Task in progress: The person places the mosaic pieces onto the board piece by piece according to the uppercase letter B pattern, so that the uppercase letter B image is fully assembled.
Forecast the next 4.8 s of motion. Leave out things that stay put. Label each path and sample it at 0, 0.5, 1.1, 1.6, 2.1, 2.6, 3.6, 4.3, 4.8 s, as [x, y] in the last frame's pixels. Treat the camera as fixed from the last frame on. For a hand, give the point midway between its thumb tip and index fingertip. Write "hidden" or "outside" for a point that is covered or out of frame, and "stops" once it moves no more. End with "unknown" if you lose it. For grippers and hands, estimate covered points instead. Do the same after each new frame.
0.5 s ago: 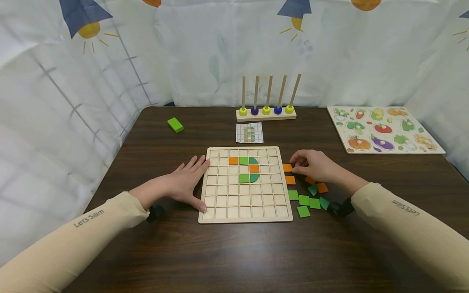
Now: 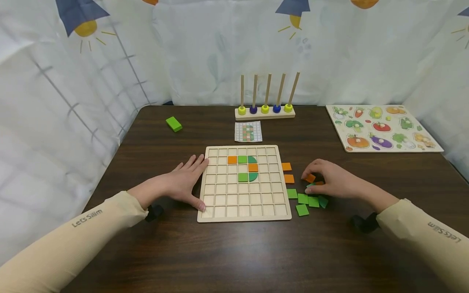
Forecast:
light green square tile: [303, 199] [303, 188] [303, 187] [293, 166] [260, 160] [239, 163] [232, 169] stops
right hand: [298, 187] [296, 191] [297, 191] [287, 170] [256, 162] [233, 166] [224, 171] [229, 162] [254, 158]

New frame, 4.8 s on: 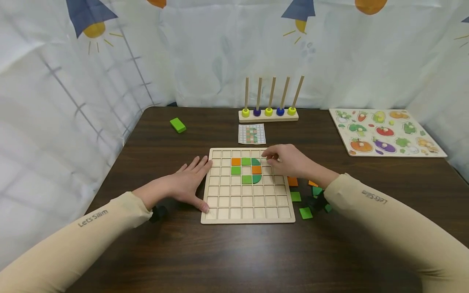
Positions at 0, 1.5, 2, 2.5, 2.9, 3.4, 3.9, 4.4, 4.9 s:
orange square tile: [293, 181] [292, 174] [264, 171] [238, 176] [235, 179] stops
right hand: [258, 160] [287, 177] [259, 173] [233, 180] [229, 182] [229, 183] [241, 180] [288, 171] [293, 190]

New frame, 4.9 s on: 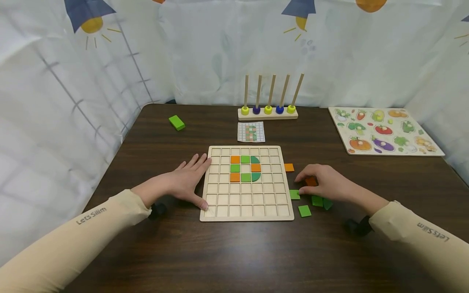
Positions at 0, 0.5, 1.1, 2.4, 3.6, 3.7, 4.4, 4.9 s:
light green square tile: [295, 195] [294, 192] [276, 181] [235, 187] stops
right hand: [292, 188] [290, 196] [271, 185] [228, 193] [281, 165] [287, 164] [283, 170] [280, 167]

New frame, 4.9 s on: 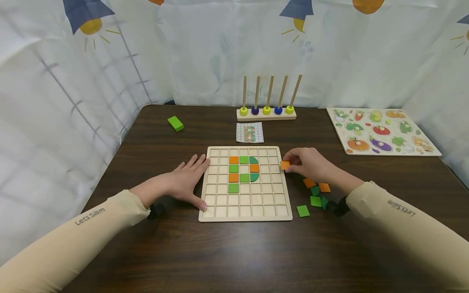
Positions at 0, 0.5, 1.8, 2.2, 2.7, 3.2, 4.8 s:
orange square tile: [285, 165] [258, 182] [244, 188] stops
right hand: [279, 167] [253, 184] [238, 192] [239, 183] [243, 178] [278, 173] [313, 184]

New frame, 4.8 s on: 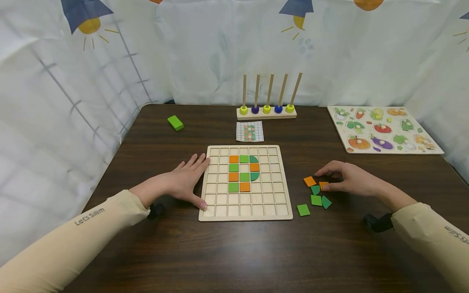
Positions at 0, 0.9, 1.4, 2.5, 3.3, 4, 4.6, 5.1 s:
dark green quarter-circle tile: [315, 190] [315, 190] [314, 186] [281, 174] [257, 186] [261, 179] [257, 185] [255, 187]
right hand: [314, 183] [309, 192] [307, 190] [272, 173] [252, 185] [253, 176] [250, 185] [248, 188]

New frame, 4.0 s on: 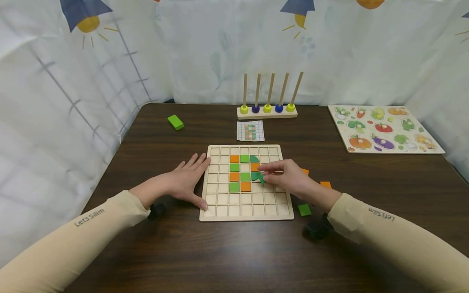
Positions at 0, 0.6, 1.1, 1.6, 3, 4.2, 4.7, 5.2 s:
dark green quarter-circle tile: [262, 179] [258, 185] [256, 187] [255, 187] [256, 188] hidden hidden hidden
orange square tile: [305, 172] [305, 172] [305, 172] [305, 172] [303, 173] [253, 188] [233, 199] [231, 199]
right hand: [254, 176] [251, 185] [249, 188] [251, 190] [298, 173] [250, 191] [229, 201] [227, 204]

